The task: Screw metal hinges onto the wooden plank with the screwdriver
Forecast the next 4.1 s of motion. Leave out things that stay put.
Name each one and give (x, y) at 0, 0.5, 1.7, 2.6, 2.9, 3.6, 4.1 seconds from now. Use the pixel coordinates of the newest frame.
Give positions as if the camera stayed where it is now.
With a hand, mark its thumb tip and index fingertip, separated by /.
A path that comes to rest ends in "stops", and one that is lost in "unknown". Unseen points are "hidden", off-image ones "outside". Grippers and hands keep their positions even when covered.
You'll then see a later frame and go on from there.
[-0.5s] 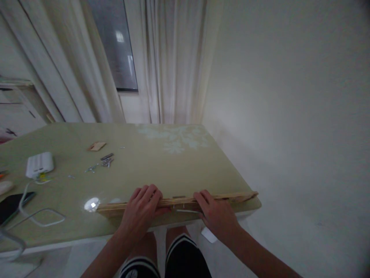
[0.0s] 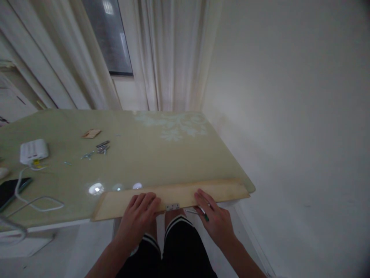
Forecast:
green-handled screwdriver: (201, 214) (202, 206) (205, 209) stops
left hand: (157, 207)/(159, 203) (169, 206)/(172, 200) (172, 207)/(171, 210) (173, 206)/(173, 209) (168, 216)/(175, 213) (172, 202)/(175, 206) (169, 218)/(177, 216)

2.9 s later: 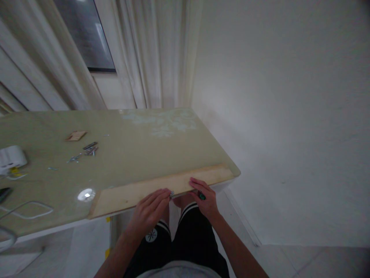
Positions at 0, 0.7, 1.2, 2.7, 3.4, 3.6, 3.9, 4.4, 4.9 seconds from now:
green-handled screwdriver: (199, 194) (199, 194) (200, 193) (200, 194) (198, 195) (200, 193) (182, 198) (184, 203) (176, 183)
left hand: (165, 204)/(171, 201) (168, 192)/(171, 195) (166, 206)/(173, 204) (168, 203)/(173, 202) (164, 206)/(172, 201) (160, 211)/(169, 204) (158, 201)/(160, 193) (162, 212)/(166, 211) (155, 199)/(157, 187)
right hand: (191, 191)/(189, 183) (191, 191)/(189, 183) (191, 191)/(189, 182) (191, 191)/(189, 183) (190, 193)/(188, 182) (194, 201)/(194, 176) (186, 208)/(174, 190) (181, 204)/(178, 183) (174, 171)/(172, 170)

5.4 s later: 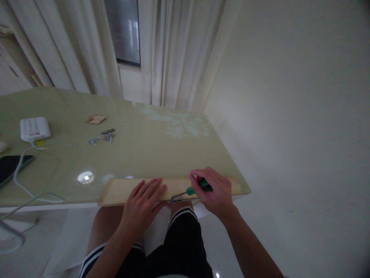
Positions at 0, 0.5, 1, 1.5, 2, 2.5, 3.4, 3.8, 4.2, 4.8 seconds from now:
green-handled screwdriver: (194, 189) (212, 186) (206, 185) (207, 189) (200, 190) (197, 187) (184, 185) (178, 183) (183, 180) (184, 176)
left hand: (165, 199)/(167, 187) (172, 205)/(178, 202) (176, 200)/(177, 200) (168, 201)/(170, 193) (167, 200)/(169, 190) (168, 199)/(170, 191) (168, 198)/(170, 191) (167, 198)/(170, 190) stops
right hand: (195, 177)/(192, 175) (219, 171)/(219, 172) (214, 171)/(213, 172) (217, 173)/(217, 174) (207, 173)/(207, 172) (200, 171)/(199, 169) (165, 196)/(177, 187) (166, 173)/(181, 169) (168, 181)/(185, 173) (171, 164)/(186, 162)

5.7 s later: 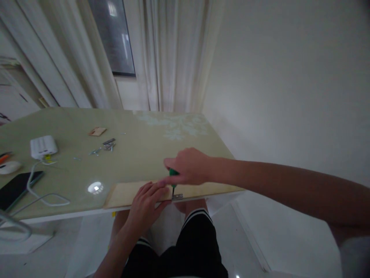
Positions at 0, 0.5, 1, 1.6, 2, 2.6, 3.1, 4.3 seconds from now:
long wooden plank: (175, 191) (175, 191) (175, 192) (175, 190) (171, 196) (175, 189) (176, 190) (140, 191)
green-handled screwdriver: (173, 175) (173, 181) (177, 183) (177, 175) (177, 175) (178, 174) (179, 175) hidden
right hand: (160, 182)/(172, 171) (161, 176)/(170, 169) (167, 180)/(176, 173) (163, 167)/(176, 161) (165, 189)/(167, 180) (166, 164)/(178, 160) (169, 166)/(181, 160) (165, 191)/(162, 188)

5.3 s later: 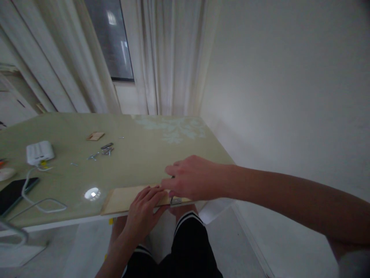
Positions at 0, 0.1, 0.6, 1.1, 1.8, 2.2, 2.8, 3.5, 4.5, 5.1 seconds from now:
long wooden plank: (170, 198) (168, 200) (171, 197) (171, 199) (167, 198) (173, 194) (131, 197) (176, 194) (167, 198) (198, 190)
green-handled screwdriver: (173, 190) (170, 182) (173, 195) (171, 190) (169, 180) (176, 182) (168, 188) (174, 182) (172, 184) (180, 191)
right hand: (170, 192)/(168, 186) (168, 196)/(164, 190) (164, 191)/(162, 182) (161, 192)/(166, 179) (166, 191)/(164, 186) (164, 178)/(177, 170) (164, 201)/(160, 196) (163, 186)/(171, 173) (165, 188)/(163, 178) (156, 205)/(168, 193)

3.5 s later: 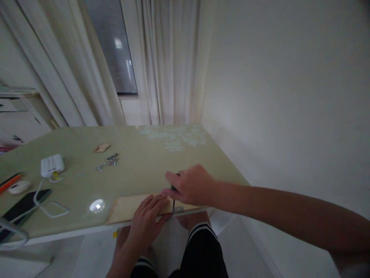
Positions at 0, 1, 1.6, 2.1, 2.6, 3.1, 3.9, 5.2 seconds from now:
long wooden plank: (178, 204) (170, 208) (200, 199) (204, 196) (181, 203) (182, 203) (183, 203) (174, 202)
green-handled screwdriver: (175, 190) (173, 192) (179, 198) (176, 198) (179, 189) (180, 188) (179, 189) (180, 192)
left hand: (166, 210)/(168, 202) (167, 211)/(168, 202) (165, 211)/(168, 204) (166, 212)/(165, 207) (169, 213)/(168, 201) (168, 213)/(168, 202) (177, 211)/(175, 192) (179, 205)/(179, 216)
right hand: (164, 194)/(171, 182) (165, 196)/(164, 186) (156, 212)/(168, 201) (163, 228)/(168, 208) (171, 191)/(154, 178) (173, 189)/(156, 177) (170, 190)/(154, 182) (172, 201)/(181, 188)

